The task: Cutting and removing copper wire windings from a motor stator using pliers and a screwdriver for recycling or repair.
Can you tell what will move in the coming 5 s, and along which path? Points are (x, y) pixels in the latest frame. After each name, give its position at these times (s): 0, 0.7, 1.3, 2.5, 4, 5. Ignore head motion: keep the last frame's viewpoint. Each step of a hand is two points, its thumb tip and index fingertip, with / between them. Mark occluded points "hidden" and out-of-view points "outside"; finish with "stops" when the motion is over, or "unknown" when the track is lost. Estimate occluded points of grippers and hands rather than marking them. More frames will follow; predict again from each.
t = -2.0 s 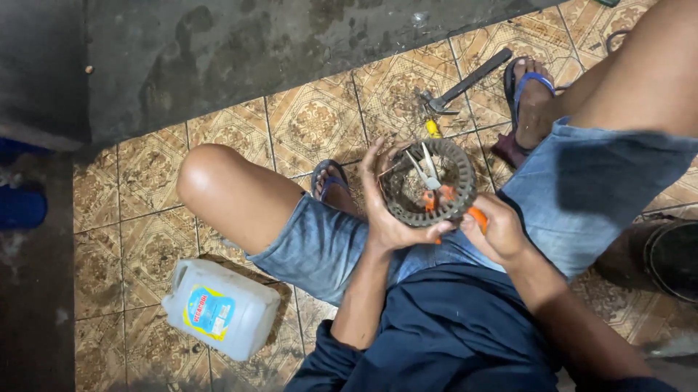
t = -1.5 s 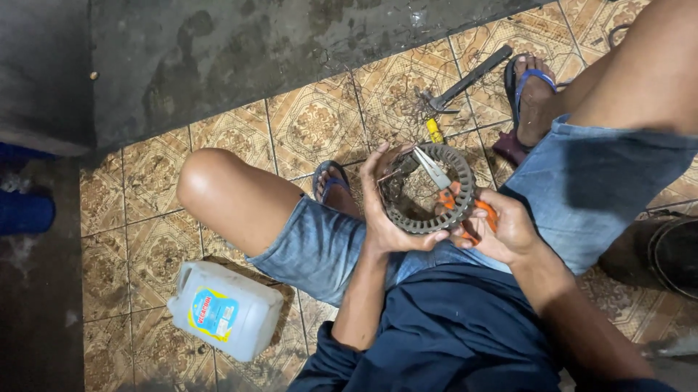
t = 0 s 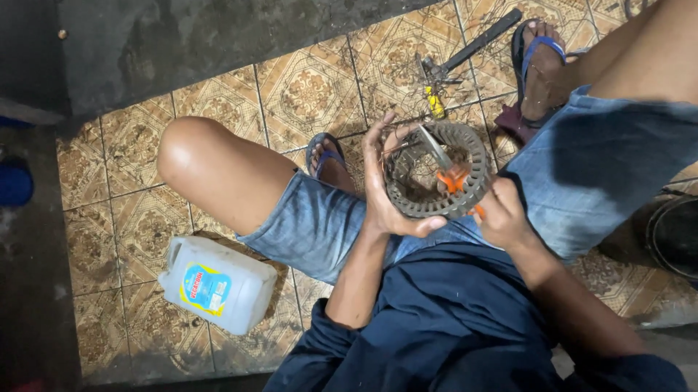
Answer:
ring-shaped metal motor stator: (437, 170) (432, 168) (433, 163) (422, 162) (427, 157) (402, 149)
orange-handled long-nose pliers: (453, 174) (448, 173) (443, 172) (438, 172) (439, 171) (436, 187)
left hand: (446, 224)/(389, 117) (437, 216)/(382, 120) (454, 204)/(389, 124) (417, 191)/(381, 123) (434, 196)/(398, 125) (370, 170)/(377, 132)
right hand: (471, 203)/(470, 208) (463, 199)/(464, 181) (432, 201)/(443, 194) (446, 193)/(457, 219) (449, 193)/(459, 219) (447, 184)/(439, 203)

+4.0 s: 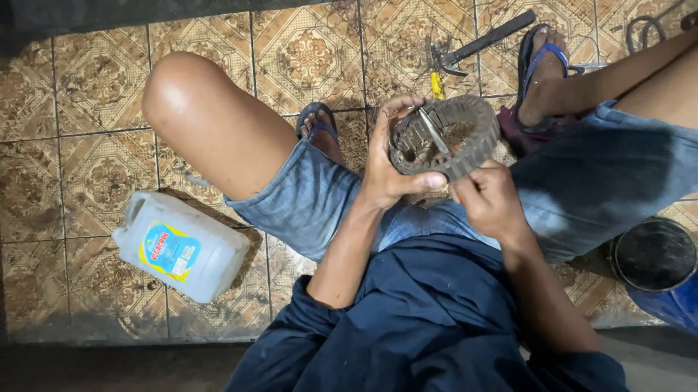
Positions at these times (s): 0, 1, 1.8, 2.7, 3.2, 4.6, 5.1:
ring-shaped metal motor stator: (444, 139) (418, 125) (398, 102) (405, 98) (403, 97) (403, 100) (379, 100)
orange-handled long-nose pliers: (448, 156) (445, 172) (454, 156) (447, 157) (439, 161) (439, 158) (468, 164)
left hand: (445, 183)/(416, 98) (381, 144)/(392, 102) (344, 98)/(395, 91) (393, 120)/(360, 105) (393, 116)/(363, 103) (393, 116)/(358, 110) (359, 106)/(351, 91)
right hand: (455, 181)/(461, 209) (458, 172)/(445, 190) (474, 148)/(458, 163) (438, 173)/(447, 183) (435, 178)/(445, 185) (436, 176)/(446, 181) (465, 185)/(474, 207)

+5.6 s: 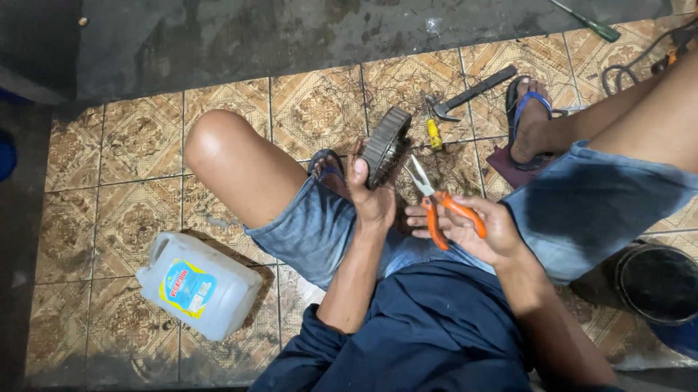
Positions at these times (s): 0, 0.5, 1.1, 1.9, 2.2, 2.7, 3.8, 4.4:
ring-shaped metal motor stator: (386, 147) (393, 149) (391, 149) (400, 148) (417, 150) (404, 147) (395, 148) (406, 150)
orange-handled long-nose pliers: (434, 197) (433, 194) (420, 202) (435, 190) (446, 182) (437, 175) (418, 190) (425, 177)
left hand: (360, 160)/(362, 138) (368, 166)/(372, 140) (365, 164)/(368, 138) (373, 157)/(377, 138) (389, 154)/(396, 137) (378, 155)/(384, 141) (355, 149)/(388, 141) (386, 159)/(378, 133)
right hand: (459, 196)/(479, 226) (440, 198)/(444, 234) (416, 215)/(420, 223) (436, 202)/(447, 238) (454, 176)/(459, 212) (436, 182)/(446, 216) (427, 197)/(413, 202) (422, 191)/(430, 223)

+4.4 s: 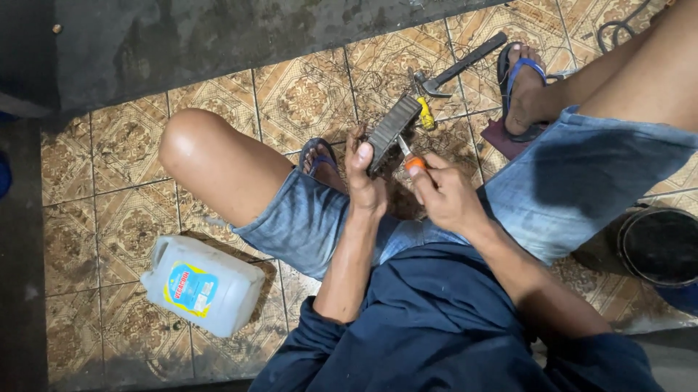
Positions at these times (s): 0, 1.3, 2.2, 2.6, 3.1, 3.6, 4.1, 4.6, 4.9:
ring-shaped metal motor stator: (390, 134) (380, 140) (369, 133) (374, 134) (360, 136) (364, 136) (381, 141) (396, 135) (397, 135)
orange-handled long-nose pliers: (412, 161) (418, 174) (411, 188) (408, 190) (408, 196) (428, 183) stops
left hand: (369, 146)/(361, 119) (336, 156)/(364, 135) (327, 140)/(350, 114) (343, 148)/(359, 125) (326, 161)/(340, 129) (330, 158)/(338, 130) (352, 166)/(348, 122) (377, 161)/(366, 134) (375, 154)/(370, 135)
right hand: (410, 176)/(421, 208) (439, 165)/(461, 200) (413, 203)/(429, 236) (404, 207)/(401, 207) (423, 203)/(431, 228) (435, 188)/(436, 218) (425, 196)/(435, 233) (421, 190)/(421, 196) (423, 191)/(424, 199)

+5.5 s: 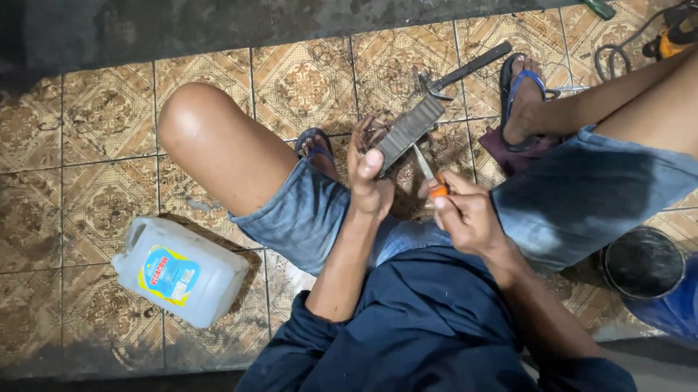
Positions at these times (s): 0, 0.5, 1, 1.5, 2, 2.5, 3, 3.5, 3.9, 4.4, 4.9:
ring-shaped metal motor stator: (405, 135) (414, 136) (385, 134) (410, 134) (368, 128) (401, 146) (379, 132) (380, 135) (402, 135) (432, 145) (415, 149)
orange-handled long-nose pliers: (434, 185) (427, 175) (432, 177) (406, 170) (423, 208) (436, 179) (415, 197) (440, 187) (455, 185) (464, 193) (442, 190)
left hand: (374, 157)/(373, 120) (400, 162)/(378, 128) (344, 147)/(372, 124) (402, 142)/(365, 139) (321, 132)/(365, 108) (356, 161)/(370, 137) (334, 133)/(369, 107) (334, 146)/(356, 123) (353, 138)/(389, 120) (403, 153)/(408, 127) (381, 165)/(393, 129)
right hand: (433, 199)/(436, 233) (421, 190)/(427, 205) (453, 182)/(422, 172) (404, 192)/(414, 197) (434, 224)/(445, 256) (458, 161)/(444, 193) (413, 214)/(410, 223) (457, 178)/(461, 213) (472, 186)/(445, 194) (469, 199)/(450, 192) (439, 207)/(443, 241)

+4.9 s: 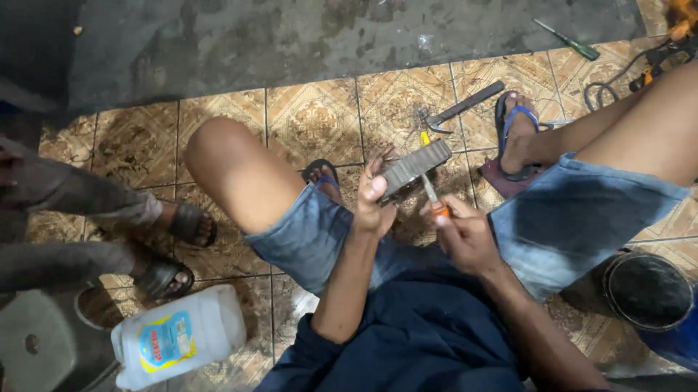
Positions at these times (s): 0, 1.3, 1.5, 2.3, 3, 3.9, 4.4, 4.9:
ring-shaped metal motor stator: (412, 169) (360, 97) (342, 88) (370, 108) (394, 138) (412, 150) (436, 157) (414, 149)
orange-handled long-nose pliers: (437, 206) (433, 233) (354, 300) (431, 201) (432, 193) (432, 188) (447, 189) (435, 190)
left hand: (381, 183)/(391, 152) (319, 80)/(354, 68) (295, 68)/(344, 58) (317, 103)/(365, 82) (360, 145)/(378, 118) (396, 158)/(375, 132) (425, 160)/(417, 144) (391, 143)/(402, 137)
right hand: (434, 221)/(440, 254) (447, 263)/(463, 268) (368, 324)/(372, 331) (454, 204)/(469, 248) (453, 193)/(471, 238) (420, 202)/(429, 221) (434, 201)/(443, 228) (453, 180)/(438, 197)

